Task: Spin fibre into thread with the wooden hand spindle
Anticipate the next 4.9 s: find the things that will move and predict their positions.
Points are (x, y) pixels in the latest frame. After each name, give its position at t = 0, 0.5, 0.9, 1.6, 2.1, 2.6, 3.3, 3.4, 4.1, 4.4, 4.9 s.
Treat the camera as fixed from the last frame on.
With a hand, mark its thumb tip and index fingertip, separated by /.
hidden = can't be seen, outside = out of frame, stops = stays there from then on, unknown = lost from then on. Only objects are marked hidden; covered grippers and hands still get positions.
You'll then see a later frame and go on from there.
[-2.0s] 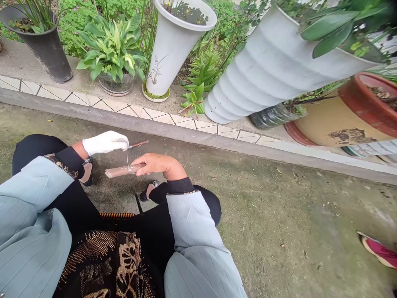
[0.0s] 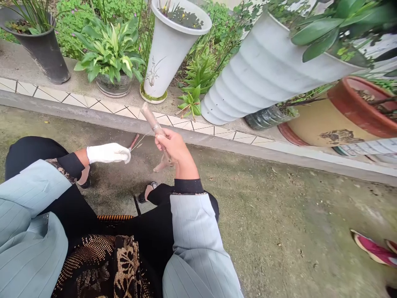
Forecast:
T-shaped wooden hand spindle: (160, 136) (138, 165) (142, 151) (141, 149) (145, 143) (130, 167) (134, 173) (132, 172) (139, 154) (133, 179) (142, 157)
thin reddish thread bobbin stick: (134, 142) (134, 142) (134, 142) (134, 142) (134, 142) (134, 142) (134, 142) (134, 142) (134, 142) (113, 141) (104, 143)
left hand: (130, 157)/(126, 163) (126, 150)/(123, 154) (125, 160)/(121, 164) (122, 167)/(120, 172) (120, 164)/(118, 169) (116, 154)/(115, 158) (119, 161)/(117, 165) (119, 159)/(118, 162) (125, 169)/(123, 174) (124, 170)/(119, 173) (126, 174)/(123, 179)
right hand: (153, 139)/(151, 138) (142, 170)/(134, 164) (140, 154)/(140, 151) (137, 154)/(135, 151) (142, 149)/(138, 140) (135, 173)/(127, 166) (137, 177)/(132, 175) (137, 176)/(128, 171) (137, 158)/(138, 156) (137, 182)/(135, 181) (141, 163)/(141, 161)

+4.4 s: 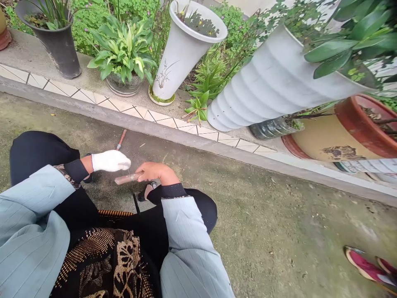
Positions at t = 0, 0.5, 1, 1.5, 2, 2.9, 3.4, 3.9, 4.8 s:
T-shaped wooden hand spindle: (136, 177) (147, 156) (148, 149) (144, 153) (144, 166) (135, 175) (149, 153) (143, 153) (151, 143)
thin reddish thread bobbin stick: (122, 139) (114, 140) (113, 139) (113, 139) (109, 142) (105, 143) (100, 145) (100, 144) (103, 159)
left hand: (129, 168)/(124, 170) (131, 172)/(127, 177) (132, 167)/(129, 172) (132, 163)/(130, 168) (130, 166)/(126, 171) (129, 160)/(126, 163) (131, 165)/(128, 168) (131, 156)/(130, 161) (135, 148)/(130, 149)
right hand: (141, 180)/(139, 179) (146, 163)/(145, 160) (145, 154)/(141, 149) (144, 162)/(138, 156) (145, 171)/(144, 170) (137, 180)/(135, 177) (148, 158)/(148, 156) (140, 159)/(136, 153) (153, 148)/(151, 145)

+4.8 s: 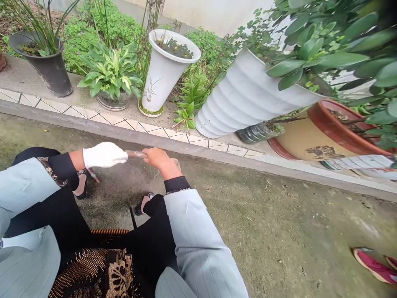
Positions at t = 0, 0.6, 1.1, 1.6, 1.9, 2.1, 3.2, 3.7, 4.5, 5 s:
T-shaped wooden hand spindle: (143, 155) (145, 145) (153, 141) (137, 161) (141, 154) (148, 147) (146, 154) (135, 162) (138, 160) (150, 152)
thin reddish thread bobbin stick: (92, 175) (101, 173) stops
left hand: (125, 161)/(121, 162) (132, 161)/(129, 166) (133, 157)/(131, 163) (131, 147)/(128, 151) (133, 155)/(131, 158) (136, 162)/(132, 169) (134, 163)/(129, 168) (131, 155)/(126, 157) (132, 158)/(128, 161) (131, 162)/(127, 165)
right hand: (145, 160)/(143, 157) (142, 150)/(143, 147) (146, 143)/(144, 139) (138, 167)/(135, 165) (138, 161)/(134, 155) (141, 150)/(143, 149) (144, 158)/(146, 155) (134, 168)/(135, 167) (135, 167)/(134, 166) (148, 155)/(150, 153)

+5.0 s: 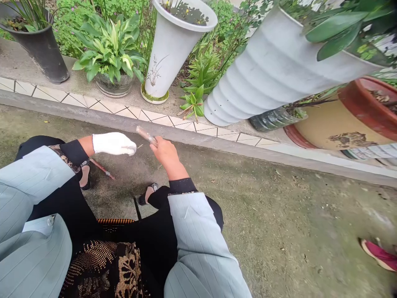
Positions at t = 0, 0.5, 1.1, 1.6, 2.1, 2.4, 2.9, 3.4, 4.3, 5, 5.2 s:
T-shaped wooden hand spindle: (154, 142) (142, 146) (139, 157) (159, 137) (143, 152) (132, 163) (153, 141) (133, 165) (135, 162) (145, 148) (137, 159)
left hand: (134, 152)/(130, 156) (132, 144)/(128, 148) (129, 157)/(124, 158) unknown
right hand: (151, 146)/(154, 143) (138, 151)/(136, 147) (140, 161)/(140, 159) (153, 138)/(152, 138) (143, 157)/(144, 155) (135, 168)/(133, 168) (147, 143)/(150, 143) (133, 171)/(135, 169) (135, 167)/(136, 165) (144, 153)/(145, 150) (137, 165)/(136, 163)

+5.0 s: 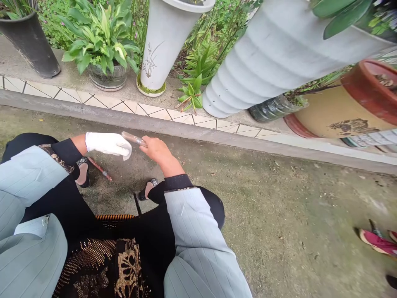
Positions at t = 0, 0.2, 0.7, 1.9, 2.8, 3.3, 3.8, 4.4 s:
T-shaped wooden hand spindle: (142, 142) (134, 154) (150, 134) (142, 149) (135, 160) (156, 132) (153, 135) (143, 156)
left hand: (131, 152)/(129, 153) (128, 146)/(126, 148) (133, 151)/(129, 157) (129, 150)/(123, 152) (127, 146)/(124, 149) (135, 161)/(131, 167) (131, 146)/(129, 152) (132, 149)/(128, 155)
right hand: (141, 148)/(142, 144) (135, 160)/(133, 158) (143, 138)/(143, 134) (141, 154)/(141, 153) (138, 168)/(136, 167) (150, 136)/(152, 135) (145, 142)/(143, 141) (141, 164)/(137, 161)

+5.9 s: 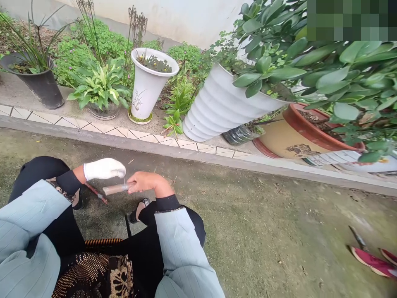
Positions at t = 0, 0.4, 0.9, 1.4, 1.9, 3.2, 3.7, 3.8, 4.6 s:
T-shaped wooden hand spindle: (128, 186) (152, 156) (129, 186) (142, 160) (133, 173) (131, 184) (146, 157) (143, 165) (142, 164)
thin reddish thread bobbin stick: (96, 193) (100, 191) (98, 192) (98, 192) (98, 192) (102, 195) (104, 198) (106, 199) (108, 204)
left hand: (125, 175)/(121, 178) (127, 176)/(125, 181) (123, 167)/(121, 170) (128, 173)/(125, 178) (125, 171)/(123, 175) (124, 178)/(119, 181) (129, 184)/(127, 189) (127, 182)/(125, 187) (128, 179)/(125, 183)
right hand: (130, 193)/(133, 192) (145, 154)/(148, 158) (130, 194)/(131, 193) (138, 163)/(141, 164) (130, 180)/(128, 177) (132, 191)/(134, 190) (141, 162)/(143, 162) (140, 171)/(142, 169) (140, 169)/(142, 169)

